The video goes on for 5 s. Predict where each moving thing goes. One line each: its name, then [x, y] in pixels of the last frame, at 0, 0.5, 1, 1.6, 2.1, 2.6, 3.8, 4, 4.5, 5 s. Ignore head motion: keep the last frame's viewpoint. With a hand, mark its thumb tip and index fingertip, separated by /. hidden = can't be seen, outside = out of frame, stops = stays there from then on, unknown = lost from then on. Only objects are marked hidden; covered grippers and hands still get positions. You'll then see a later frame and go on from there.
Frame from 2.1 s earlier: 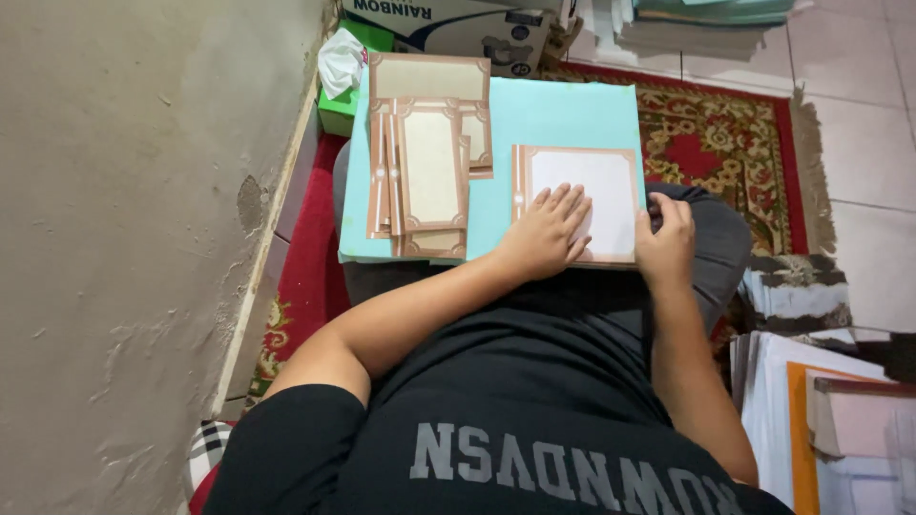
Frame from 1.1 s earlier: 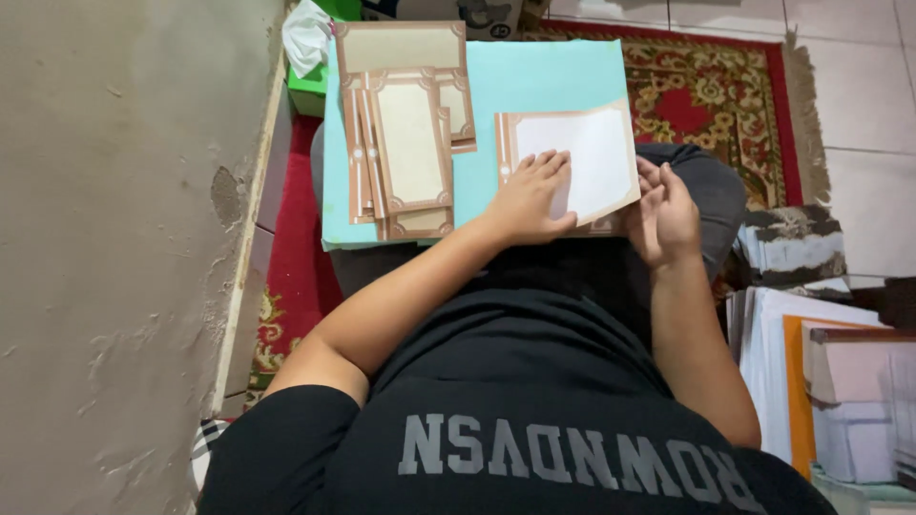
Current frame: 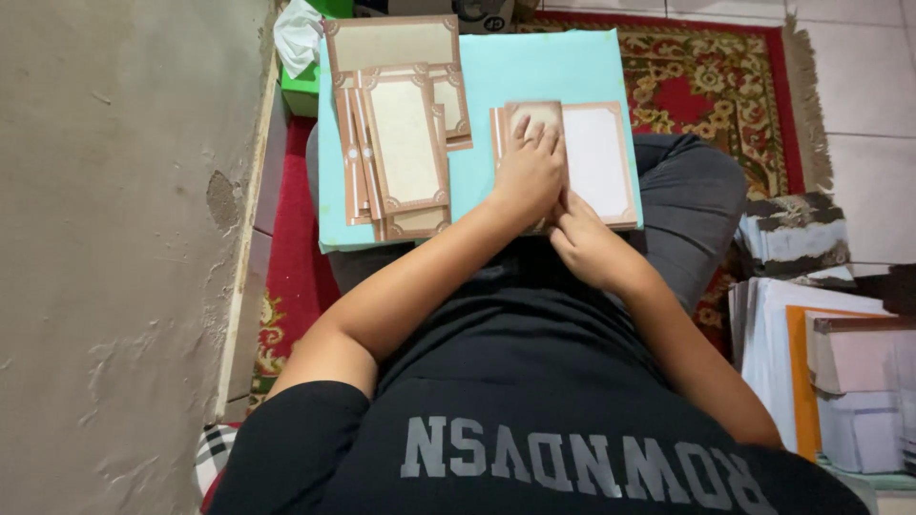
left hand: [554, 166]/[564, 135] [551, 159]/[549, 120] [550, 157]/[544, 121] [550, 161]/[544, 121] [548, 162]/[544, 120] [547, 159]/[544, 120] [560, 141]/[558, 110] stops
right hand: [540, 226]/[543, 219] [573, 188]/[554, 176] [568, 164]/[559, 125] [561, 163]/[550, 119] [566, 153]/[557, 110] [565, 150]/[557, 111] [573, 213]/[567, 165] [567, 165]/[561, 125] [574, 216]/[567, 165] [568, 186]/[563, 143]

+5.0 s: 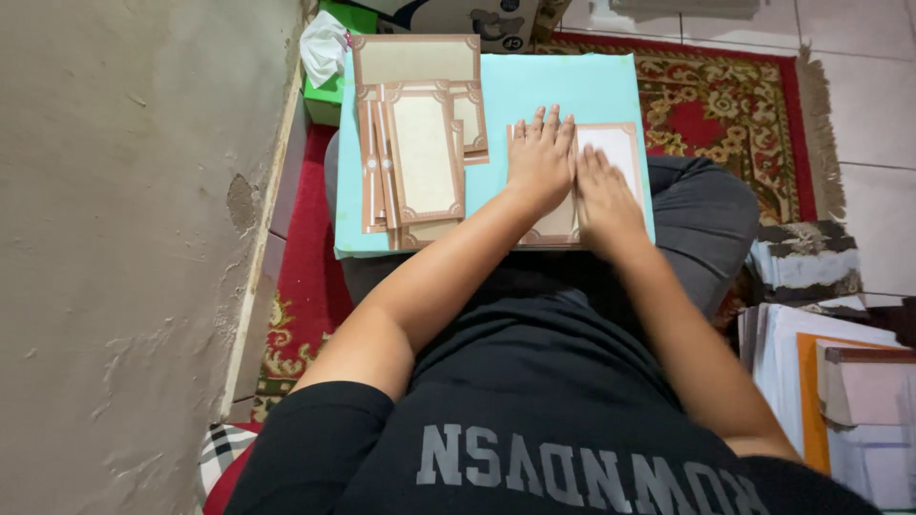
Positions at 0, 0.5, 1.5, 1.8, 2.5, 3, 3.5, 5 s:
brown-bordered folding card: [544, 185] [545, 178] [437, 144] stops
brown-bordered folding card: [590, 180] [590, 180] [590, 180] [590, 180] [573, 179] [573, 172] [549, 171] [545, 184]
left hand: [570, 150]/[571, 119] [578, 232]/[591, 204] [469, 211]/[492, 192] [545, 219]/[584, 182] [579, 220]/[580, 180] [581, 235]/[578, 178] [518, 185]/[542, 147] [565, 174]/[564, 136]
right hand: [580, 198]/[577, 156] [620, 171]/[606, 157] [585, 175]/[596, 164] [589, 185]/[593, 168] [617, 202]/[646, 184] [661, 175]/[588, 185] [527, 238]/[553, 202] [578, 177]/[575, 138]

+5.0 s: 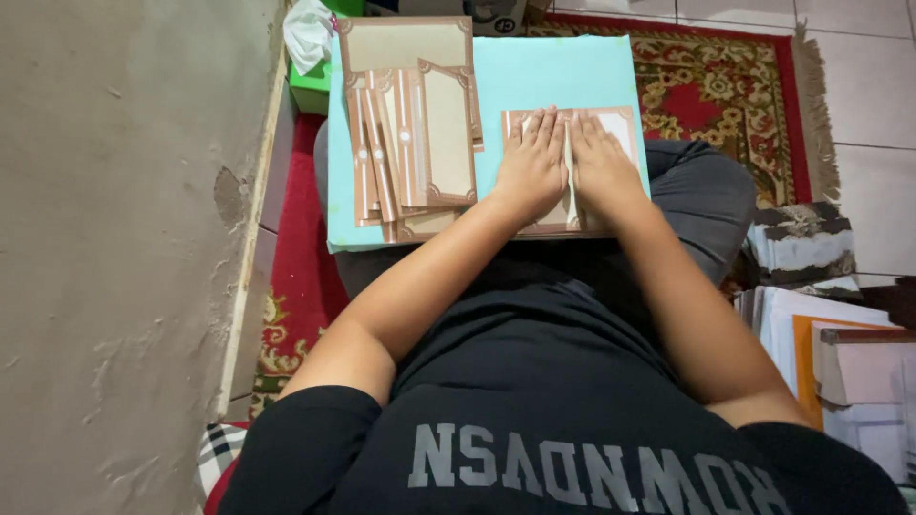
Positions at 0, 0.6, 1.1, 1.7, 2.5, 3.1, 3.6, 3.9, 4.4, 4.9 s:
left hand: [562, 160]/[561, 120] [562, 160]/[562, 117] [559, 163]/[561, 120] [571, 140]/[573, 107] [566, 138]/[560, 100] [565, 136]/[560, 100] [563, 144]/[560, 107] [570, 221]/[584, 187] [575, 225]/[588, 211] [554, 207]/[584, 185]
right hand: [575, 163]/[572, 122] [579, 159]/[572, 116] [577, 166]/[562, 123] [585, 227]/[571, 181] [584, 203]/[577, 154] [574, 170]/[574, 124] [587, 219]/[576, 172] [613, 172]/[600, 146] stops

